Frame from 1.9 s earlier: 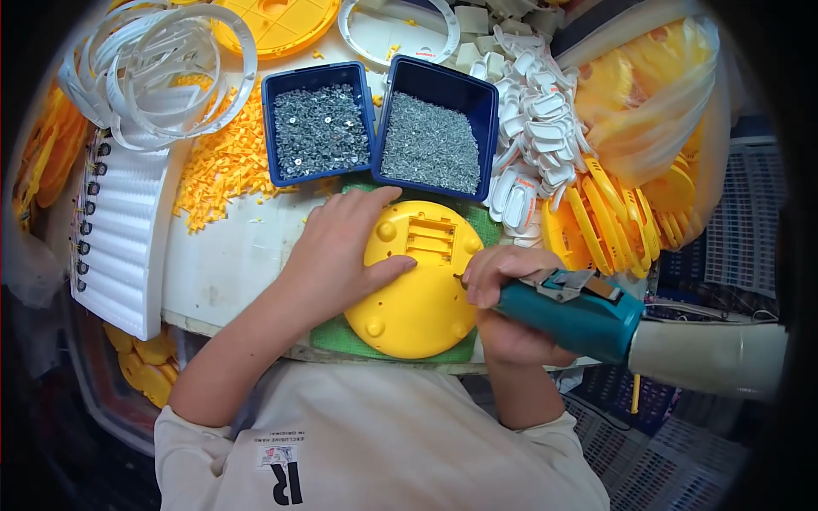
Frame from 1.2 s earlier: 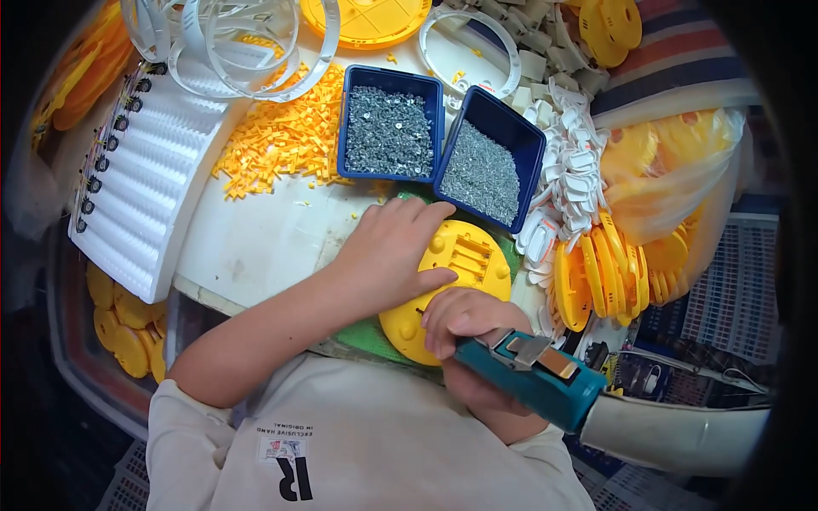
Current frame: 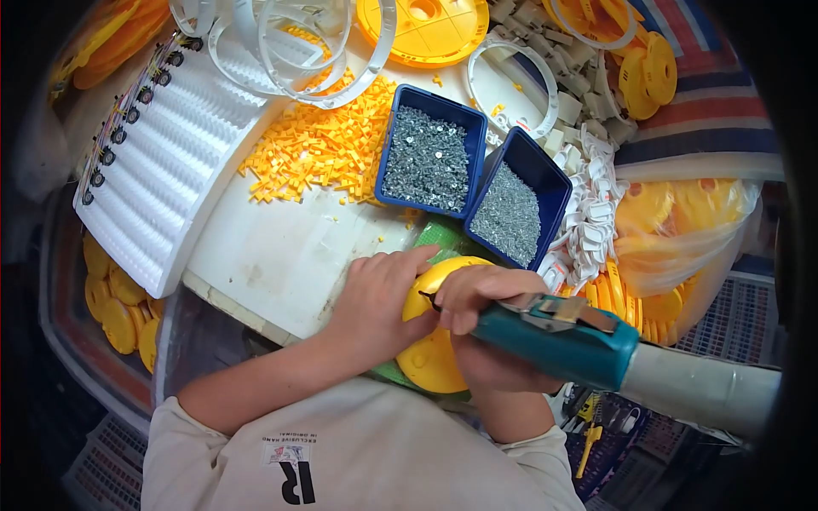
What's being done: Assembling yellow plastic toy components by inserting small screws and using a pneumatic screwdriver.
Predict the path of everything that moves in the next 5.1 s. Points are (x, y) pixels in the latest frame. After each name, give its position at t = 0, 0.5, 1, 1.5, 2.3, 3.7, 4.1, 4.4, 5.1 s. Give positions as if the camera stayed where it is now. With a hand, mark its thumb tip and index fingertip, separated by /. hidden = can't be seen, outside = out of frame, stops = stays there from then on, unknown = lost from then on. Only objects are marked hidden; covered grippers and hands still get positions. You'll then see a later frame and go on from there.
teal pneumatic screwdriver: (552, 339) (602, 267) (605, 266) (597, 337) (586, 391) (540, 432) (530, 437) (534, 430) (502, 447)
assembled round yellow toy: (450, 324) (457, 336) (467, 321) (455, 326) (449, 322) (449, 313) (448, 313) (450, 312) (457, 318)
left hand: (434, 314)/(435, 248) (472, 285)/(475, 253) (483, 279)/(481, 247) (499, 319)/(508, 278) (488, 338)/(501, 313) (444, 375)/(474, 345) (443, 374)/(471, 344) (441, 378)/(474, 345) (398, 359)/(440, 332)
right hand: (562, 393)/(474, 277) (613, 282)/(577, 232) (625, 290)/(594, 218) (626, 366)/(601, 280) (610, 419)/(592, 334) (551, 460)/(544, 397) (541, 459)/(526, 403) (547, 468)/(531, 397) (487, 476)/(457, 397)

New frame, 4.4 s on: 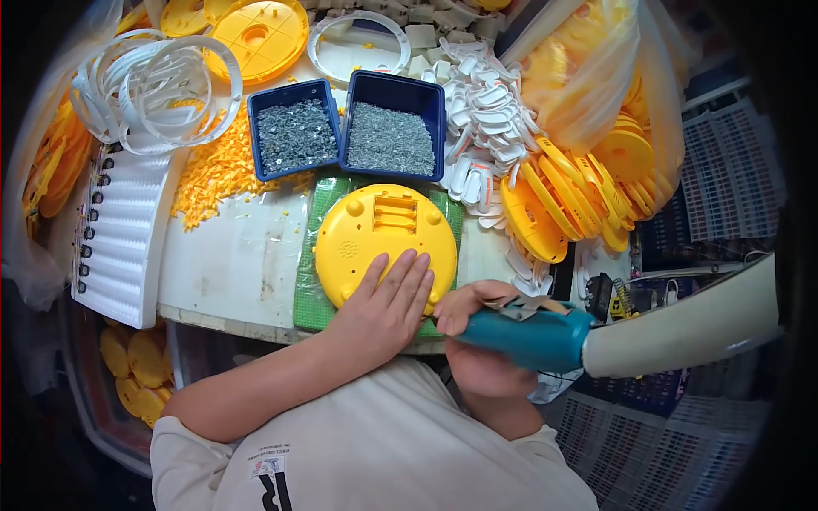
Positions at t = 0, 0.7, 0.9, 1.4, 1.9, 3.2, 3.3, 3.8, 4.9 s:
teal pneumatic screwdriver: (521, 332) (415, 353) (420, 336) (409, 255) (463, 235) (438, 95) (501, 51) (513, 79) (513, 79)
assembled round yellow toy: (386, 253) (388, 253) (385, 252) (384, 253) (386, 255) (385, 255) (396, 250) (421, 206) (377, 322)
left hand: (412, 323)/(425, 275) (354, 315)/(377, 272) (354, 314)/(376, 272) (346, 312)/(352, 280) (355, 306)/(360, 280) (360, 315)/(371, 276) (374, 308)/(388, 254) (401, 241)/(397, 174) (345, 373)/(360, 377)
right hand: (547, 367)/(479, 288) (425, 383)/(358, 301) (397, 361)/(349, 285) (458, 292)/(377, 212) (520, 286)/(421, 177) (513, 160)/(392, 87) (540, 111)/(455, 63) (433, 250)/(454, 182) (401, 296)/(395, 272)

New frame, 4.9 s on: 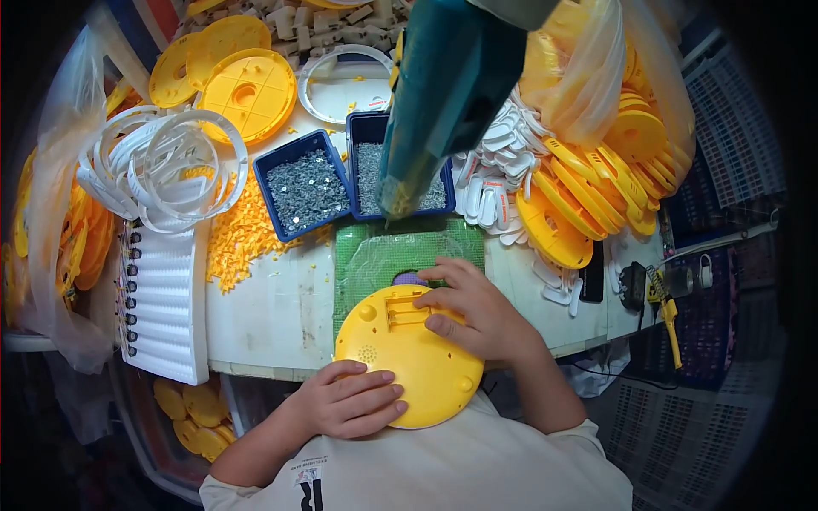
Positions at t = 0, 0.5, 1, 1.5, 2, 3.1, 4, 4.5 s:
assembled round yellow toy: (409, 355) (399, 349) (313, 367) (172, 403) (304, 365) (182, 456) (218, 414) (213, 452)
left hand: (386, 404)/(399, 406) (375, 377)/(364, 352) (307, 392)/(278, 337) (155, 444)/(150, 424) (325, 429)/(330, 434) (183, 441)/(168, 415) (208, 425)/(211, 425) (194, 429)/(182, 434)
right hand: (428, 329)/(421, 304) (460, 360)/(428, 301) (367, 375)/(343, 317) (308, 367)/(288, 349) (366, 292)/(322, 309) (311, 355)/(306, 348) (303, 344)/(309, 341) (305, 341)/(314, 338)

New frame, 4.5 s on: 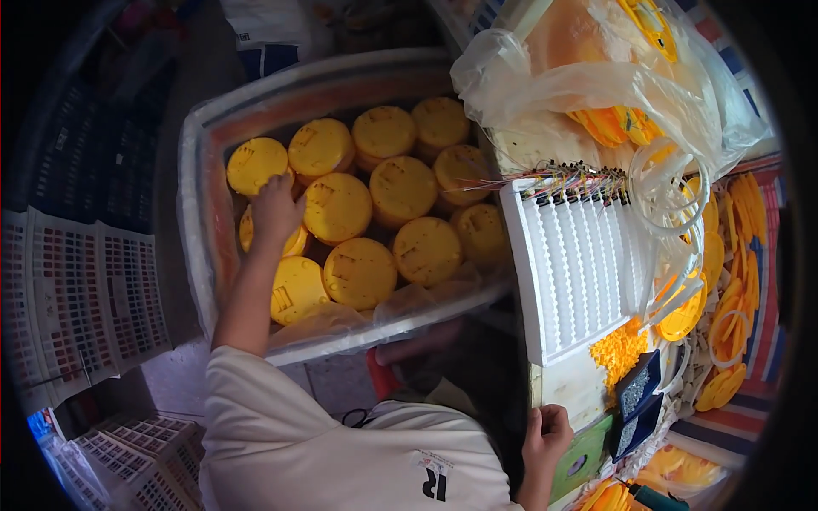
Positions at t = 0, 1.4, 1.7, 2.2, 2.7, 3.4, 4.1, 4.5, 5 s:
yellow base with speaker and wires: hidden (625, 96) (635, 89) (585, 447) (568, 470) stops
left hand: (299, 198)/(284, 176) (615, 66)/(610, 49) (651, 34)/(638, 29) (579, 462)/(585, 465) (533, 455)/(565, 449) (573, 449)/(583, 441) (564, 444)/(567, 435) (562, 442)/(572, 430) (563, 447)/(578, 456)
right hand: (536, 409)/(539, 416) (550, 445)/(553, 437) (552, 444)/(555, 435) (580, 463)/(573, 442) (572, 492)/(580, 485) (563, 480)/(573, 479) (559, 462)/(579, 453) (562, 456)/(579, 448) (558, 473)/(582, 460)

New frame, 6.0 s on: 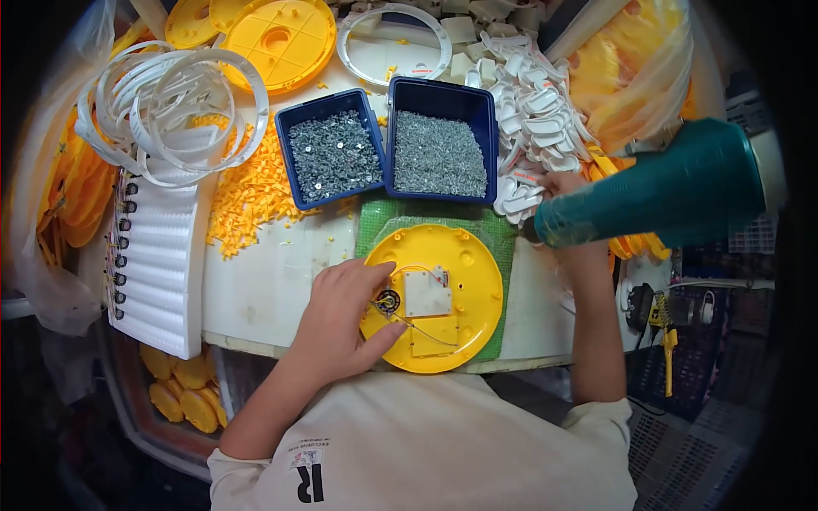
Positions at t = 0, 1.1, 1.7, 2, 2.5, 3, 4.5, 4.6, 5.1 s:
yellow cover with center hole: hidden hidden hidden hidden (646, 193) (669, 317) (364, 331) (368, 339) (374, 326)
small white label insert: (542, 189) (435, 226) stops
left hand: (398, 325)/(386, 267) (386, 300)/(380, 222) (359, 72)/(375, 72) (385, 72)/(401, 67) (304, 245)/(312, 223) (167, 144)/(149, 144) (300, 323)/(325, 273) (296, 316)/(326, 277) (246, 292)/(322, 264)
right hand: (543, 204)/(546, 193) (512, 259)/(516, 242) (520, 318)/(520, 307) (617, 281)/(628, 268) (640, 177)/(651, 178) (704, 378)/(717, 324) (455, 333)/(460, 269) (450, 301)/(450, 265) (475, 288)/(471, 260)

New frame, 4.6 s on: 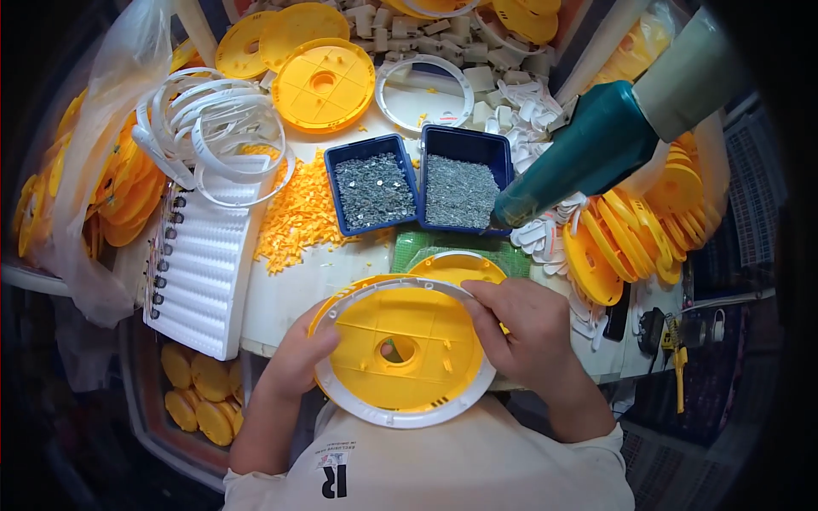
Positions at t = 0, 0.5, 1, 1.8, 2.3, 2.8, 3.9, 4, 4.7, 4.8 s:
yellow base with speaker and wires: (465, 278) (465, 278) (465, 278) (465, 278) (465, 278) (465, 278) (440, 319) stops
yellow cover with center hole: (397, 346) (404, 336) (417, 342) (425, 277) (425, 273) (422, 336) (470, 320) stops
white plastic ring: (404, 353) (408, 344) (417, 348) (427, 274) (425, 272) (422, 337) hidden hidden hidden hidden
left hand: (337, 323)/(361, 296) (292, 300)/(359, 284) (316, 351)/(362, 294) (325, 295)/(347, 287) (331, 295)/(353, 270) (350, 312)/(363, 303) (396, 318)/(399, 292) (396, 318)/(399, 292) (405, 339)/(404, 312) (385, 322)/(381, 296)
right hand: (470, 313)/(469, 282) (490, 305)/(487, 280) (492, 304)/(490, 282) (485, 361)/(500, 294) (408, 374)/(406, 334) (517, 309)/(487, 270) (472, 336)/(485, 310) (470, 336)/(484, 308) (477, 340)/(486, 309) (475, 341)/(483, 311)

